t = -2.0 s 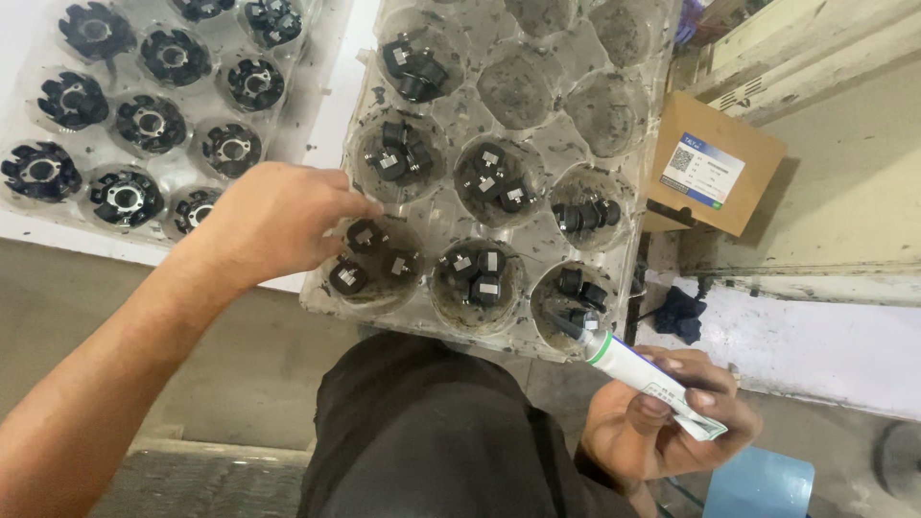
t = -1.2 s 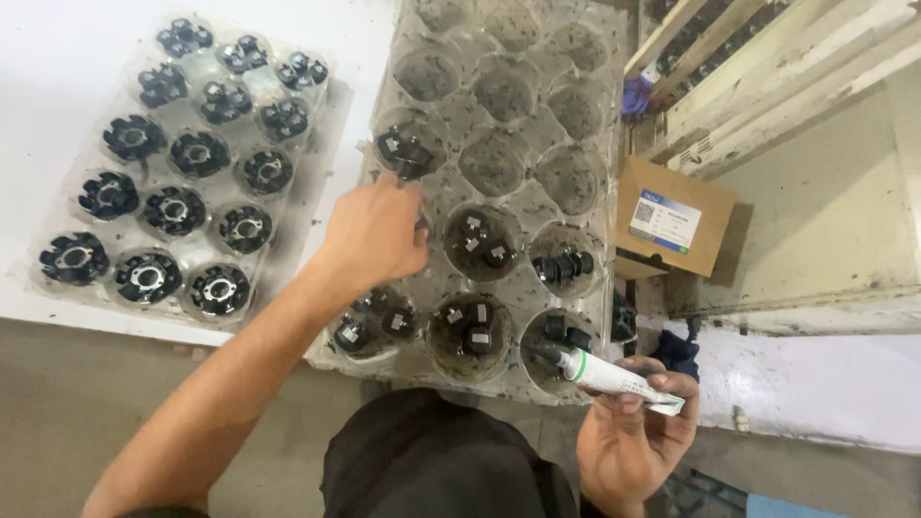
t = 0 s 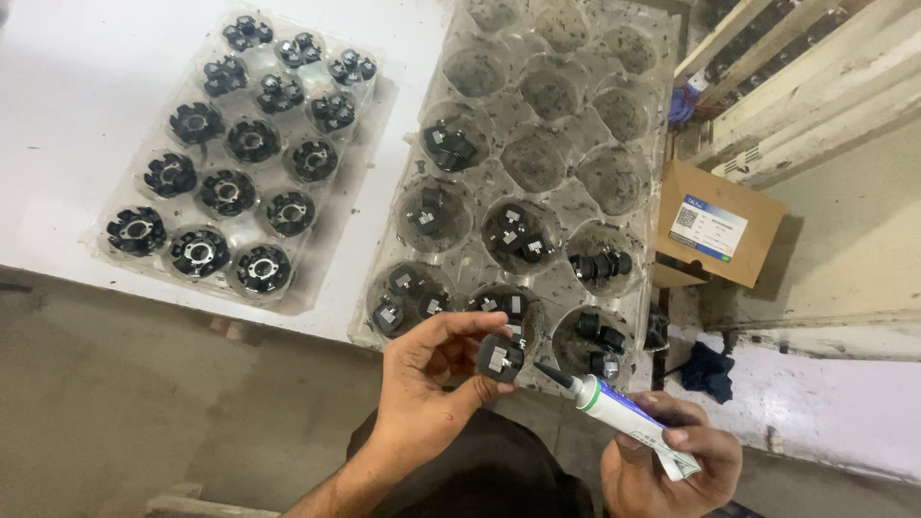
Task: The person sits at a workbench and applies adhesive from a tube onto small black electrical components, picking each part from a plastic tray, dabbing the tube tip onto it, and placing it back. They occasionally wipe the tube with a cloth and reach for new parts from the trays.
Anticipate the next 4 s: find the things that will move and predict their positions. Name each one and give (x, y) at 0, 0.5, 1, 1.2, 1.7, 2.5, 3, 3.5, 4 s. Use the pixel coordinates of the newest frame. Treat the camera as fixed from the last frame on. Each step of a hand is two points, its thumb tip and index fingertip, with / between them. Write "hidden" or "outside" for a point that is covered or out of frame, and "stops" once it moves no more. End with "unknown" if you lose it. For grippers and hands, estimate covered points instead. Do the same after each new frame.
white and blue adhesive tube: (625, 417) (617, 437) (607, 439) (607, 438) (608, 438) (609, 428) (606, 429) (667, 422) (640, 419)
small black coil component: (499, 357) (505, 367) (504, 365) (504, 364) (504, 363) (518, 383) (509, 384) (438, 215) (455, 222)
left hand: (510, 379)/(503, 325) (511, 393)/(510, 334) (511, 396)/(513, 336) (510, 397)/(512, 337) (512, 396)/(511, 337) (514, 404)/(528, 357) (493, 396)/(514, 361) (438, 239)/(437, 198) (451, 240)/(453, 210)
right hand: (625, 421)/(672, 434) (624, 435)/(678, 452) (610, 438)/(655, 456) (612, 441)/(655, 456) (611, 446)/(659, 460) (610, 431)/(663, 451) (605, 427)/(658, 448) (670, 431)/(731, 444) (645, 428)/(696, 434)

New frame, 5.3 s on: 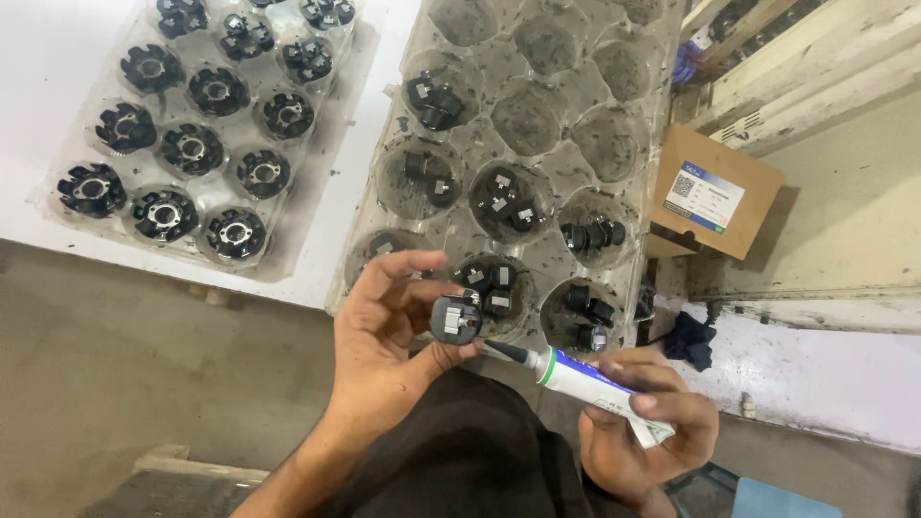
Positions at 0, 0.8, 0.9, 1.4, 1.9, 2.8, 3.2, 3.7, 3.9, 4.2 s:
white and blue adhesive tube: (590, 387) (582, 404) (581, 403) (583, 406) (599, 407) (549, 378) (633, 453) (508, 353) (478, 360) (452, 363)
small black coil component: (455, 319) (479, 332) (478, 331) (478, 331) (482, 337) (394, 300) (370, 301) (362, 300) (375, 306) (380, 316)
left hand: (473, 345)/(444, 266) (486, 362)/(488, 293) (488, 363)/(488, 294) (490, 363)/(486, 296) (485, 362)/(486, 305) (399, 323)/(397, 273) (376, 327)/(379, 277) (362, 321)/(377, 276) (365, 325)/(395, 288) (364, 330)/(405, 302)
right hand: (595, 393)/(644, 393) (582, 404)/(634, 424) (584, 404)/(638, 427) (584, 408)/(637, 431) (606, 417)/(659, 428) (576, 391)/(597, 374) (662, 461)/(659, 430) (528, 376)/(543, 348) (490, 377)/(524, 372) (454, 371)/(489, 388)

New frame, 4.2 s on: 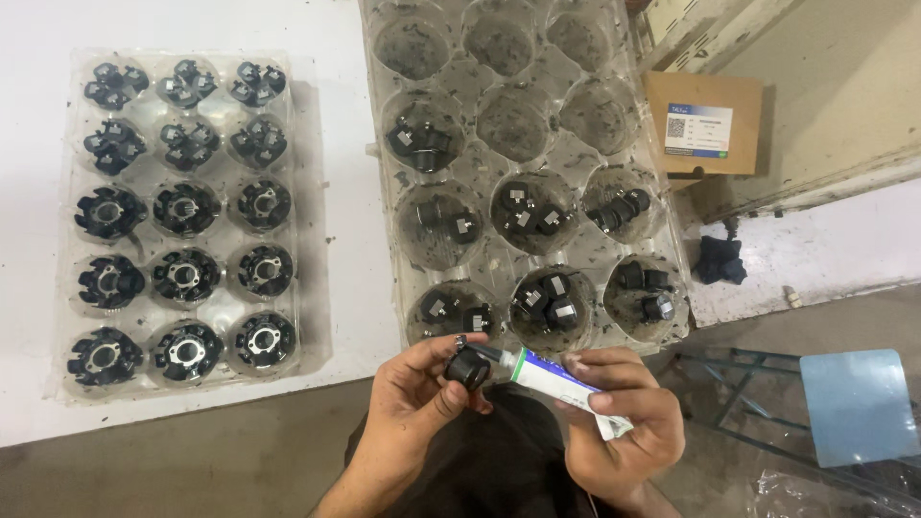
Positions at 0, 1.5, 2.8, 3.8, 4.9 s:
white and blue adhesive tube: (554, 383) (623, 374) (608, 381) (601, 419) (595, 425)
small black coil component: (468, 367) (424, 243) (437, 252) stops
small black coil component: (430, 213) (430, 213) (416, 184) (486, 363) (491, 357)
left hand: (463, 388)/(478, 342) (432, 267)/(411, 229) (408, 205)/(413, 176) (494, 382)/(485, 333) (500, 384)/(489, 323)
right hand: (558, 389)/(604, 394) (624, 385)/(674, 385) (609, 394)/(651, 390) (603, 420)/(658, 429) (605, 443)/(634, 451)

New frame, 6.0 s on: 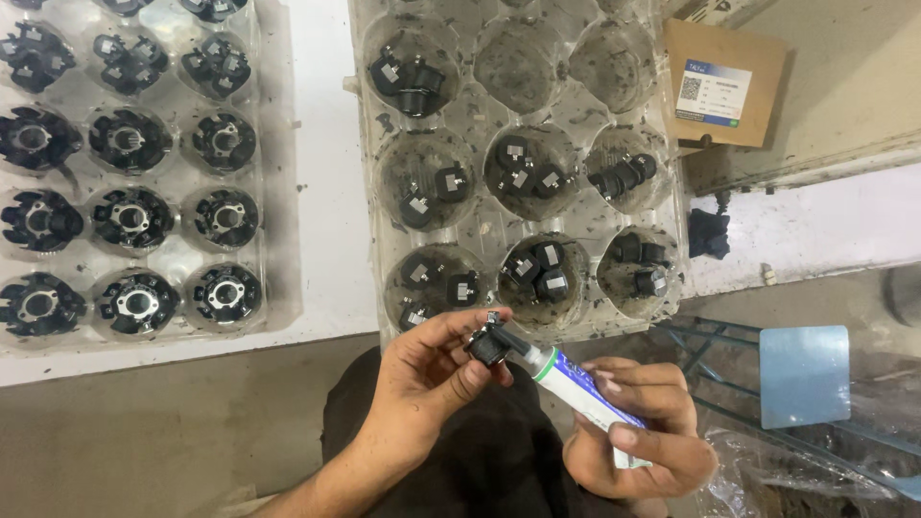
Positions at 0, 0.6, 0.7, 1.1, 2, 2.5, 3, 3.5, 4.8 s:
white and blue adhesive tube: (578, 391) (572, 381) (588, 378) (640, 373) (685, 342) (749, 303) (782, 309) (795, 342) (797, 346)
small black coil component: (488, 344) (478, 336) (462, 320) (404, 159) (425, 157) stops
small black coil component: (426, 81) (426, 81) (426, 81) (426, 81) (447, 70) (459, 64) (661, 296) (687, 315) (699, 316)
left hand: (488, 369)/(499, 316) (471, 354)/(490, 309) (461, 339)/(465, 285) (385, 176)/(399, 135) (420, 77)/(403, 42) (481, 89)/(441, 19) (676, 325)/(657, 269) (695, 339)/(680, 284) (696, 341)/(680, 284)
right hand: (585, 392)/(631, 413) (571, 384)/(627, 401) (588, 385)/(645, 398) (643, 381)/(686, 393) (683, 347)/(724, 353) (761, 313)/(794, 309) (790, 327)/(822, 308) (796, 344)/(856, 343) (788, 344)/(852, 348)

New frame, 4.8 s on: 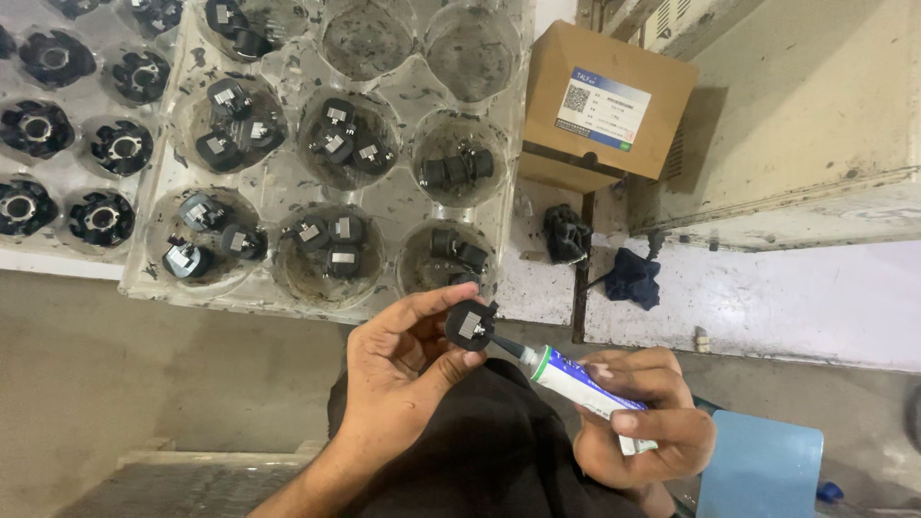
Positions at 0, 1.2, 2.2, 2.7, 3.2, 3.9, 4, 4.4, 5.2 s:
white and blue adhesive tube: (578, 387) (584, 378) (565, 351) (441, 339) (411, 325) (456, 286) (432, 278) (348, 297) (326, 324)
small black coil component: (471, 325) (496, 339) (281, 153) (265, 7) stops
small black coil component: (223, 16) (223, 16) (223, 16) (240, 14) (256, 12) (170, 104) (170, 161) (179, 236) (186, 253)
left hand: (476, 356)/(470, 289) (489, 361)/(502, 312) (312, 197)/(291, 142) (309, 50)/(297, 7) (264, 33)/outside (202, 129)/(180, 46) (216, 193)/(198, 111) (224, 273)/(204, 204) (231, 291)/(218, 216)
right hand: (575, 383)/(630, 402) (585, 378)/(641, 397) (562, 353)/(611, 366) (438, 345)/(479, 360) (408, 334)/(445, 345) (463, 302)/(495, 301) (435, 299)/(474, 287) (344, 300)/(394, 307) (337, 322)/(353, 340)

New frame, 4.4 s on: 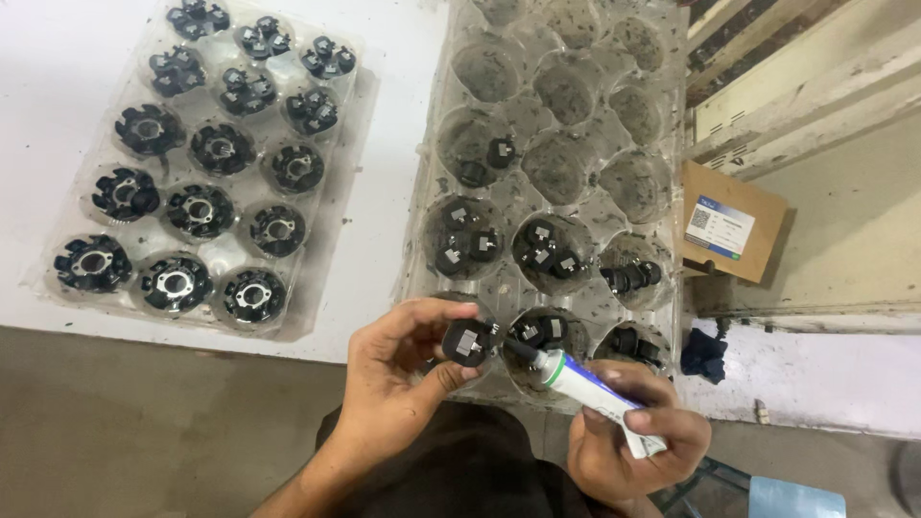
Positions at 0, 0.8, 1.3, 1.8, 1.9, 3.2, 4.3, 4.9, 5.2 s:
white and blue adhesive tube: (593, 394) (576, 418) (583, 419) (592, 423) (594, 422) (643, 421) (650, 378) (604, 421) (593, 431)
small black coil component: (466, 342) (471, 356) (475, 351) (497, 372) (498, 373) (462, 136) (467, 144) stops
small black coil component: (472, 173) (472, 173) (472, 173) (472, 173) (472, 173) (472, 173) (483, 257) (505, 337) (504, 344)
left hand: (472, 369)/(470, 312) (473, 384)/(474, 321) (489, 380)/(482, 318) (499, 392)/(512, 340) (498, 393)/(511, 344) (459, 147)/(461, 121) (484, 282)/(483, 223) (497, 359)/(512, 305) (499, 369)/(513, 311)
right hand: (591, 397)/(644, 406) (577, 414)/(624, 436) (582, 418)/(629, 444) (597, 421)/(649, 446) (593, 417)/(646, 444) (635, 423)/(677, 441) (660, 391)/(689, 385) (607, 416)/(656, 442) (594, 430)/(644, 456)

